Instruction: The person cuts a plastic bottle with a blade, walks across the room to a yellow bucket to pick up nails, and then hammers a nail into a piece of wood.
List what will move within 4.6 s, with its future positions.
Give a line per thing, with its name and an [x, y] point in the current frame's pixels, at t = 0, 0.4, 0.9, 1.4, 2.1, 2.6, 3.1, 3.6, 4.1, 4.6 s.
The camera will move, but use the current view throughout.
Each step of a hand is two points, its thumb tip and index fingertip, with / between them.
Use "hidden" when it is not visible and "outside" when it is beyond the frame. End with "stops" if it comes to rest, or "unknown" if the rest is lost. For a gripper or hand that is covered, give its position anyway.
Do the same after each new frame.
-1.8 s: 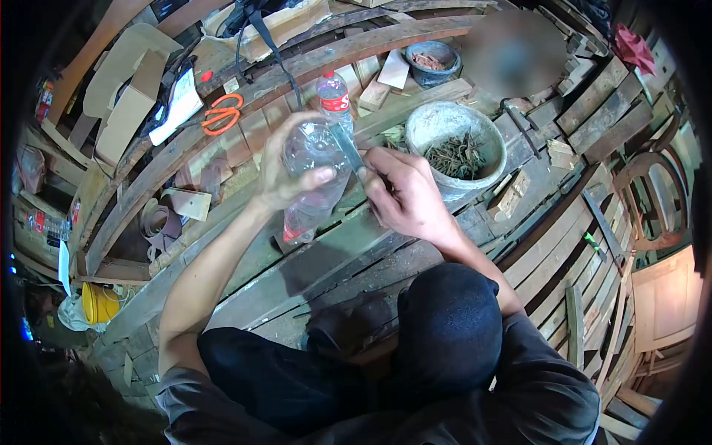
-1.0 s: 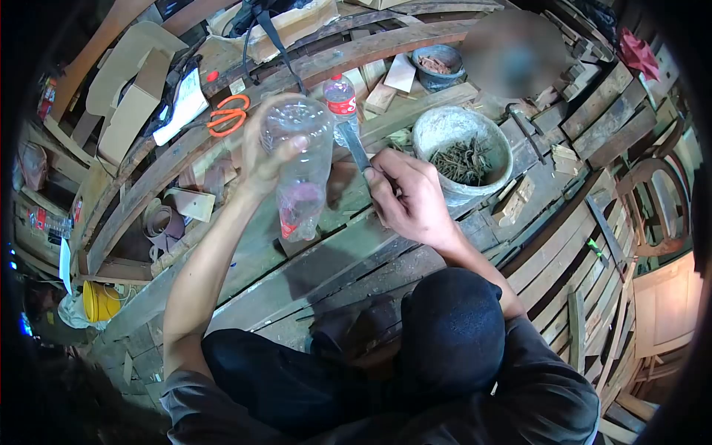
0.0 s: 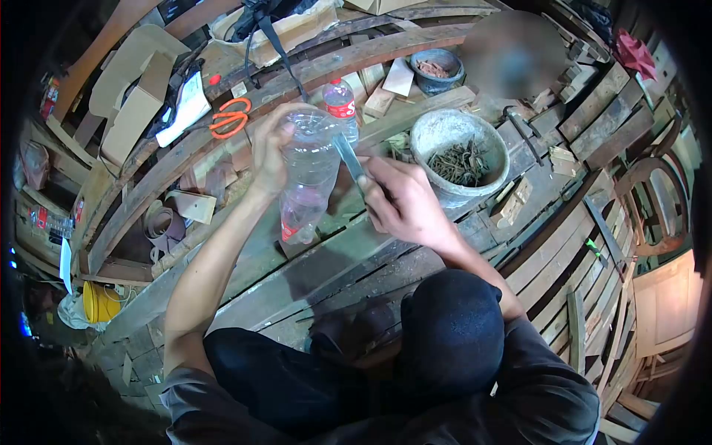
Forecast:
large clear plastic bottle with red label: [308, 175] [315, 180] [314, 178] [334, 199] [346, 199] [340, 187] [334, 180] [321, 170] [326, 170] [324, 176]
flat blade knife with wooden handle: [355, 169] [358, 163] [360, 166] [363, 153] [390, 156] [372, 163] [370, 160] [366, 170] [364, 158] [359, 158]
left hand: [292, 130]/[316, 114] [299, 138]/[322, 122] [299, 135]/[322, 118] [326, 153]/[344, 146] [291, 113]/[349, 128] [348, 173]/[345, 122] [352, 183]/[347, 124] [338, 161]/[330, 107] [345, 170]/[334, 114] [344, 175]/[333, 117]
right hand: [368, 184]/[371, 181] [368, 175]/[374, 175] [371, 174]/[377, 175] [373, 165]/[380, 169] [396, 147]/[390, 162] [380, 167]/[384, 180] [381, 175]/[387, 176] [375, 184]/[382, 179] [378, 179]/[382, 175] [370, 177]/[375, 172]

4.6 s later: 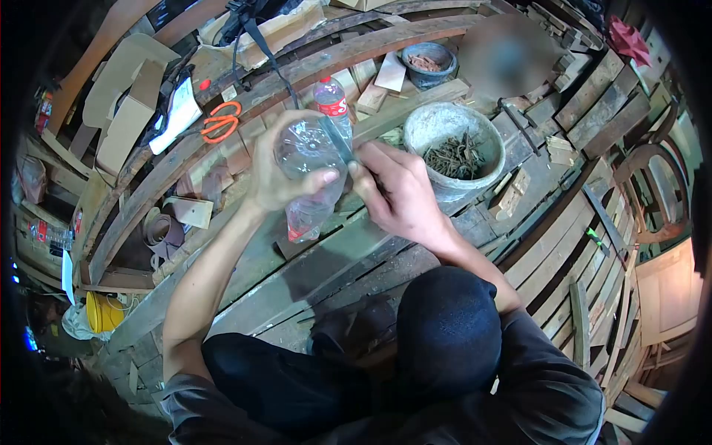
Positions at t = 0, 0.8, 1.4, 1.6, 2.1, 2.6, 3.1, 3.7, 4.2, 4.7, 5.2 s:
large clear plastic bottle with red label: [311, 176] [313, 175] [309, 172] [316, 177] [295, 168] [300, 169] [314, 184] [314, 184] [313, 186] [295, 168] [301, 166]
flat blade knife with wooden handle: [346, 156] [352, 157] [352, 158] [353, 155] [345, 161] [346, 154] [354, 150] [354, 150] [353, 152] [346, 164] [351, 173]
left hand: [331, 174]/[319, 115] [339, 177]/[325, 118] [336, 175]/[323, 118] [338, 174]/[325, 123] [318, 148]/[306, 104] [324, 157]/[311, 109] [331, 160]/[320, 114] [334, 160]/[319, 114] [334, 163]/[319, 121] [307, 143]/[297, 98] [301, 160]/[298, 98]
right hand: [358, 175]/[362, 169] [363, 176]/[366, 170] [364, 172]/[371, 177] [365, 168]/[372, 174] [358, 171]/[366, 179] [357, 174]/[365, 174] [363, 172]/[371, 172] [364, 169]/[371, 168] [362, 172]/[369, 170] [357, 180]/[364, 178] [365, 183]/[376, 191]

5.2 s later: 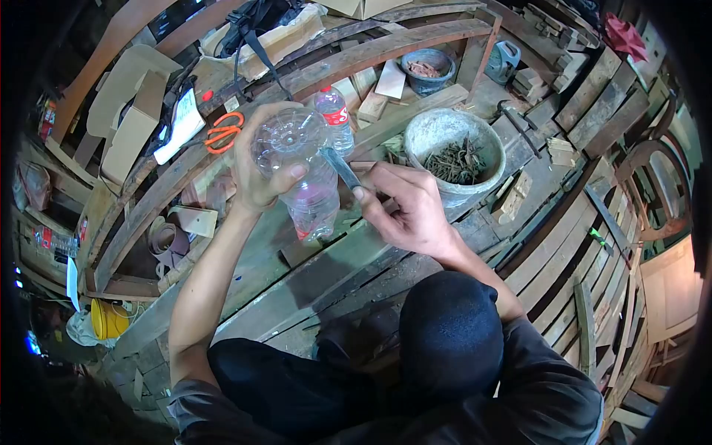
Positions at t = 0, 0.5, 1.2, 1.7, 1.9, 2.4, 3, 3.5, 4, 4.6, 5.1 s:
large clear plastic bottle with red label: [303, 176] [306, 176] [302, 182] [316, 185] [312, 174] [304, 170] [302, 174] [290, 154] [291, 155] [311, 187] [310, 220]
flat blade knife with wooden handle: [350, 181] [356, 179] [352, 174] [354, 177] [360, 181] [355, 181] [354, 178] [360, 184] [359, 184] [349, 159] [372, 194]
left hand: [303, 170]/[298, 109] [313, 164]/[304, 111] [293, 160]/[299, 118] [317, 173]/[318, 121] [321, 175]/[316, 114] [325, 181]/[313, 115] [311, 166]/[305, 109] [319, 177]/[300, 108] [318, 179]/[302, 112] [317, 140]/[309, 130] [334, 162]/[328, 168]
right hand: [364, 191]/[375, 198] [368, 190]/[381, 200] [363, 191]/[373, 192] [365, 195]/[373, 195] [373, 201]/[379, 197] [368, 194]/[383, 201] [367, 193]/[378, 196] [376, 200]/[381, 196] [375, 198]/[377, 195] [363, 172]/[365, 173] [372, 187]/[375, 192]

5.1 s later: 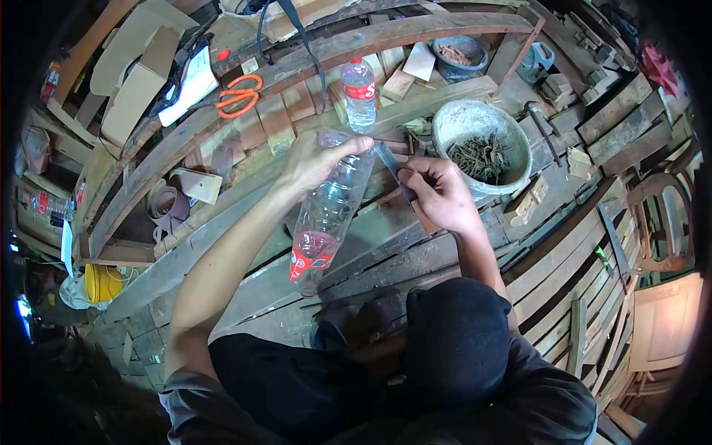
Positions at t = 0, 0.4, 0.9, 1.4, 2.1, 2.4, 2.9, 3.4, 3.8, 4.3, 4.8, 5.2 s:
large clear plastic bottle with red label: [330, 206] [315, 194] [329, 176] [357, 152] [354, 138] [354, 138] [354, 138] hidden hidden hidden hidden hidden
flat blade knife with wooden handle: [404, 186] [428, 187] [427, 190] [443, 188] [464, 151] hidden hidden hidden hidden hidden hidden hidden
left hand: [367, 145]/[355, 149] [334, 129]/[330, 133] [358, 179]/[339, 136] [366, 164]/[346, 118] [403, 149]/[397, 132] unknown
right hand: [405, 178]/[408, 184] [427, 175]/[425, 189] [428, 178]/[421, 186] [446, 179]/[437, 186] [468, 142]/[456, 149] unknown

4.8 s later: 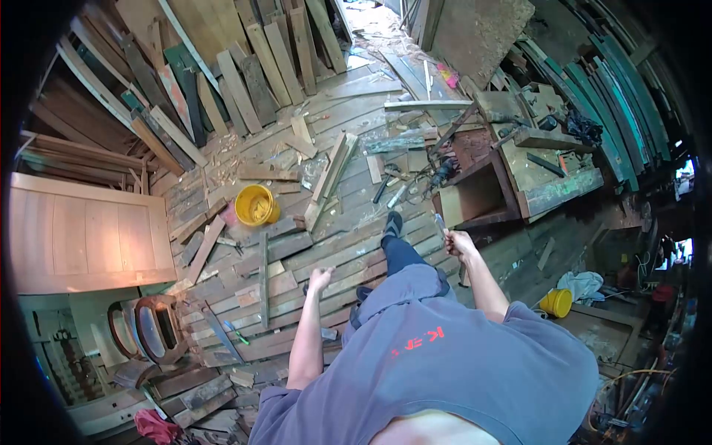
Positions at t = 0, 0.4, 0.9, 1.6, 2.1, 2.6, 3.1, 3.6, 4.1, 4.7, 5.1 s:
flat blade knife with wooden handle: [445, 231] [444, 180] [436, 115] [427, 84] [410, 54] [395, 12] hidden hidden hidden hidden hidden
left hand: [332, 267]/[331, 274] [326, 241]/[330, 245] [330, 166]/[332, 172] [322, 86]/[324, 92] [329, 34]/[329, 40] [332, 5]/[333, 8] [321, 1]/[322, 3] outside outside/[317, 0] [341, 23]/[341, 25] [344, 42]/[344, 44]
right hand: [446, 231]/[446, 239] [449, 179]/[447, 185] [438, 114]/[436, 117] [428, 84]/[427, 85] [409, 52]/[409, 55] [395, 11]/[396, 14] [401, 20]/[403, 21] outside outside outside [326, 7]/[329, 7]

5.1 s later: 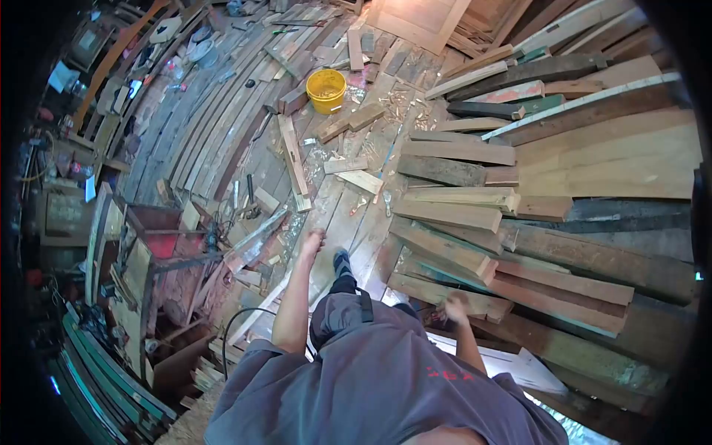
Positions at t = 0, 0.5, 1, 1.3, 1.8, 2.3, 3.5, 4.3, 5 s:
flat blade knife with wooden handle: hidden hidden [426, 202] [426, 205] [416, 227] [403, 224] [370, 124] [300, 105] [295, 95]
left hand: [321, 230]/[326, 233] [295, 216]/[300, 219] [273, 224]/[278, 225] [278, 220]/[283, 223] [264, 211]/[271, 215] [256, 215]/[264, 219] [218, 169]/[223, 169] [191, 106]/[194, 109] [199, 104]/[198, 107]
right hand: [442, 300]/[439, 305] [428, 297]/[427, 300] [425, 200]/[425, 204] [425, 205]/[423, 210] [416, 224]/[413, 228] [403, 217]/[400, 221] [367, 120]/[366, 125] [302, 99]/[300, 104] [295, 92]/[294, 95]

